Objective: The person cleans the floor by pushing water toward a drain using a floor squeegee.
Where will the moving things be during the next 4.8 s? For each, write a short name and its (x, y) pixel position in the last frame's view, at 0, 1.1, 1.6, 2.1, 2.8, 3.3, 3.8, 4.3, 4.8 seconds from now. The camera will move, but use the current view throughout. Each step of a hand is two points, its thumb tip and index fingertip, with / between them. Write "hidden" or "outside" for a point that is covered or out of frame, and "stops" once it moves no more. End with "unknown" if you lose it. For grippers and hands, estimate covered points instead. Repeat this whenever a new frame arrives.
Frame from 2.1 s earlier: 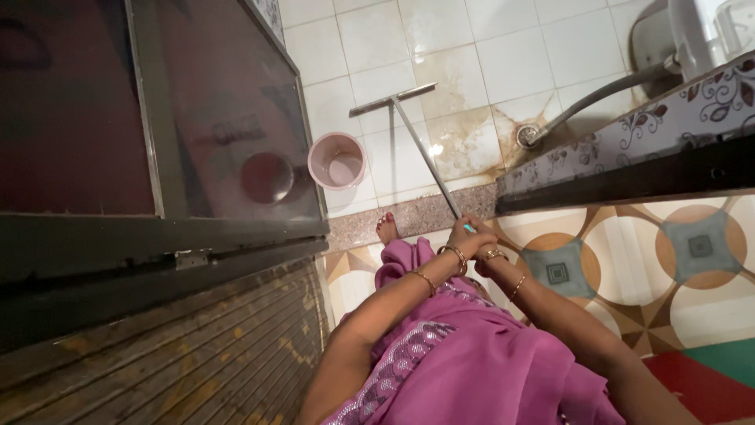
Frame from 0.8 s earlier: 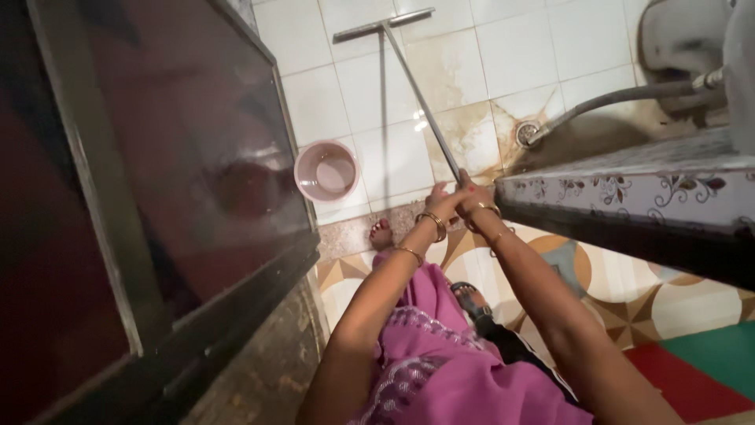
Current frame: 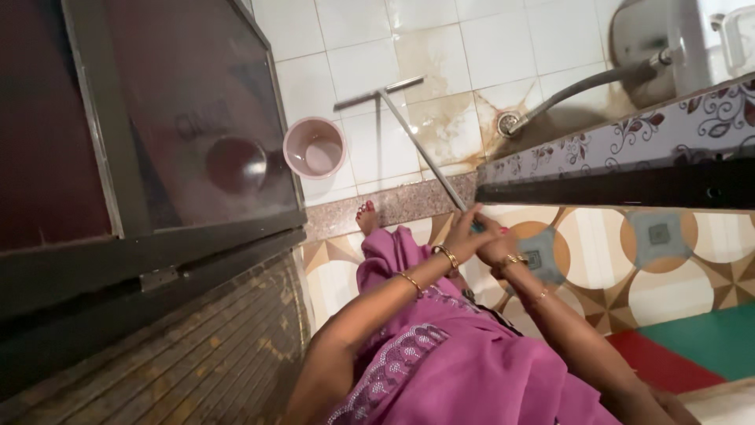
long-handled metal floor squeegee: (408, 131) (408, 117) (405, 119) (382, 38) (432, 154) (361, 61) (403, 103) (422, 106) outside
left hand: (496, 238)/(477, 206) (470, 201)/(468, 172) (460, 197)/(455, 193) (412, 103)/(418, 100) (483, 216)/(489, 203) (392, 104)/(391, 101) (448, 171)/(447, 163) (459, 205)/(465, 196) (415, 54)/(420, 38)
right hand: (468, 233)/(477, 211) (461, 211)/(462, 201) (435, 236)/(441, 239) (391, 89)/(399, 108) (478, 219)/(485, 234) (372, 104)/(378, 116) (438, 169)/(447, 184) (451, 230)/(465, 238) (391, 46)/(406, 56)

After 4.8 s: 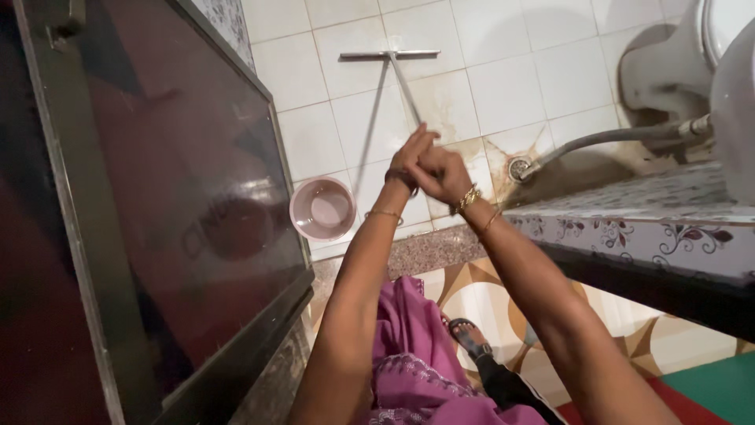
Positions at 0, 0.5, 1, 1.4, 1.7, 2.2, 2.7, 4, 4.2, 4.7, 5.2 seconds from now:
long-handled metal floor squeegee: (405, 87) (428, 185) (463, 305) (440, 213) (408, 132) (424, 215) (428, 274) (414, 235) (417, 236) (414, 128) (409, 182)
left hand: (431, 151)/(435, 135) (479, 238)/(477, 225) (523, 351)/(535, 346) (488, 247)/(505, 240) (437, 158)/(438, 155) (480, 281)/(479, 262) (504, 325)/(513, 319) (475, 327)/(469, 313) (471, 322)/(469, 315) (445, 192)/(446, 178) (453, 243)/(457, 232)
right hand: (411, 166)/(426, 174) (474, 270)/(484, 285) (557, 423)/outside (523, 290)/(531, 298) (438, 176)/(459, 194) (488, 326)/(505, 346) (505, 412)/outside (456, 393)/(479, 406) (459, 397)/(479, 407) (429, 224)/(436, 221) (448, 290)/(456, 294)

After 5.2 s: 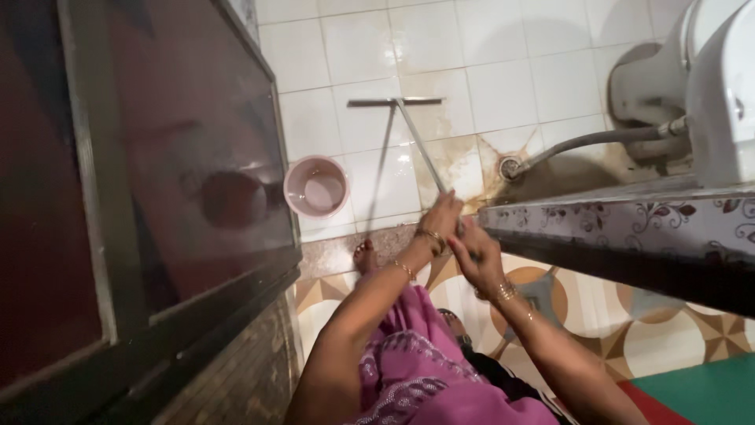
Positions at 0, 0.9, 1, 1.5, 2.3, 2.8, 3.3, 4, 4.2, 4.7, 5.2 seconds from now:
long-handled metal floor squeegee: (420, 144) (406, 101) (404, 102) (400, 200) (391, 137) (385, 136) (379, 139) (390, 150) stops
left hand: (456, 212)/(460, 202) (429, 163)/(430, 155) (429, 158)/(429, 152) (450, 296)/(448, 286) (413, 182)/(411, 178) (414, 204)/(418, 201) (418, 215)/(424, 206) stops
right hand: (452, 242)/(459, 248) (414, 183)/(422, 186) (411, 181)/(419, 186) (431, 321)/(443, 322) (390, 223)/(401, 223) (398, 232)/(408, 233) (393, 233)/(399, 232) (398, 245)/(408, 247) stops

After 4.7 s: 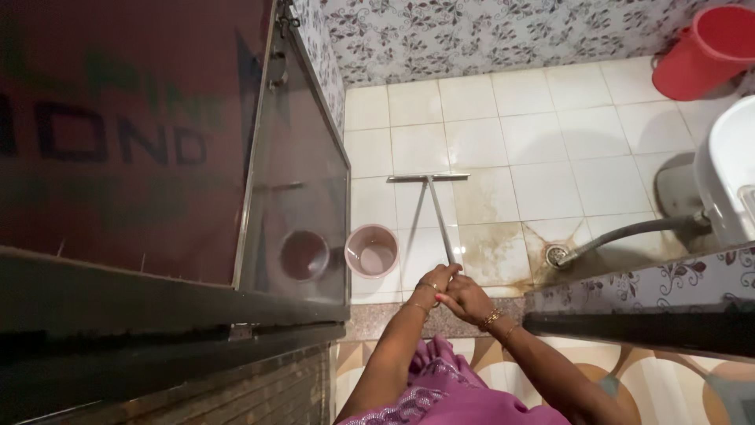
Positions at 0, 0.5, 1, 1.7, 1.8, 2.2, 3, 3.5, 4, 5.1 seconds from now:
long-handled metal floor squeegee: (440, 216) (440, 217) (448, 270) (444, 209) (444, 215) (447, 248) (437, 194) (444, 162) (457, 275) (445, 201)
left hand: (455, 279)/(460, 272) (456, 283)/(463, 269) (483, 338)/(483, 324) (462, 264)/(466, 251) (467, 279)/(473, 260) (473, 333)/(480, 314) (464, 258)/(463, 255) (480, 232)/(486, 221) (488, 394)/(500, 381) (482, 261)/(484, 255)
right hand: (440, 300)/(448, 301) (441, 300)/(446, 302) (467, 384)/(471, 381) (444, 266)/(450, 270) (449, 279)/(452, 283) (461, 358)/(472, 358) (444, 287)/(451, 287) (466, 235)/(468, 238) (486, 422)/(488, 416) (462, 283)/(468, 288)

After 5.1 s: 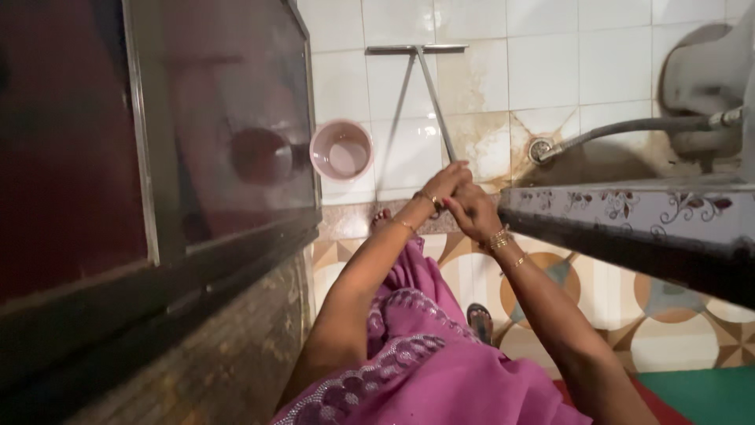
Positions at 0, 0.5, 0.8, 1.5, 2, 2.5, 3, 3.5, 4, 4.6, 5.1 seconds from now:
long-handled metal floor squeegee: (433, 98) (437, 204) (434, 145) (441, 118) (439, 201) (432, 85) (426, 87) (444, 209) (455, 107) (450, 90) (449, 216)
left hand: (469, 171)/(472, 163) (475, 297)/(478, 290) (463, 219)/(463, 209) (462, 183)/(461, 174) (467, 290)/(471, 276) (453, 161)/(448, 153) (455, 164)/(450, 154) (469, 309)/(475, 300) (470, 201)/(479, 195) (481, 168)/(477, 158) (487, 313)/(488, 311)
right hand: (446, 200)/(452, 205) (456, 338)/(459, 338) (436, 263)/(442, 261) (442, 220)/(447, 222) (442, 338)/(448, 335) (431, 188)/(435, 190) (441, 194)/(440, 197) (463, 353)/(464, 350) (453, 225)/(458, 229) (466, 190)/(466, 199) (475, 361)/(488, 367)

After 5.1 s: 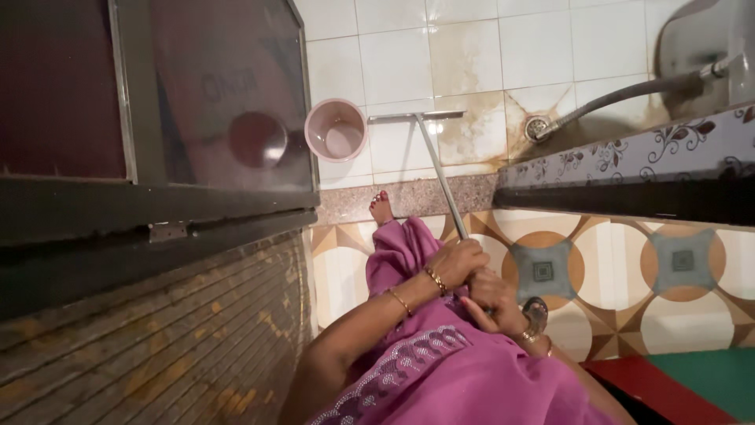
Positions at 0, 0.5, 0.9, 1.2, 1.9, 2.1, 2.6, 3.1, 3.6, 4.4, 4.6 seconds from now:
long-handled metal floor squeegee: (438, 166) (402, 40) (393, 31) (424, 135) (439, 143) (436, 99) (437, 24) (438, 144) (443, 60) (434, 129) (434, 135)
left hand: (479, 264)/(479, 263) (442, 136)/(446, 135) (448, 109)/(440, 111) (479, 213)/(482, 210) (489, 226)/(492, 222) (491, 182)/(489, 175) (446, 78)/(453, 96) (484, 238)/(487, 247) (469, 129)/(471, 142) (475, 222)/(469, 214) (472, 232)/(466, 220)
right hand: (464, 298)/(477, 304) (420, 150)/(436, 155) (420, 118)/(434, 128) (457, 240)/(471, 250) (472, 244)/(492, 255) (463, 200)/(478, 211) (457, 83)/(460, 96) (475, 263)/(471, 256) (461, 135)/(448, 140) (463, 225)/(461, 208) (460, 232)/(456, 219)

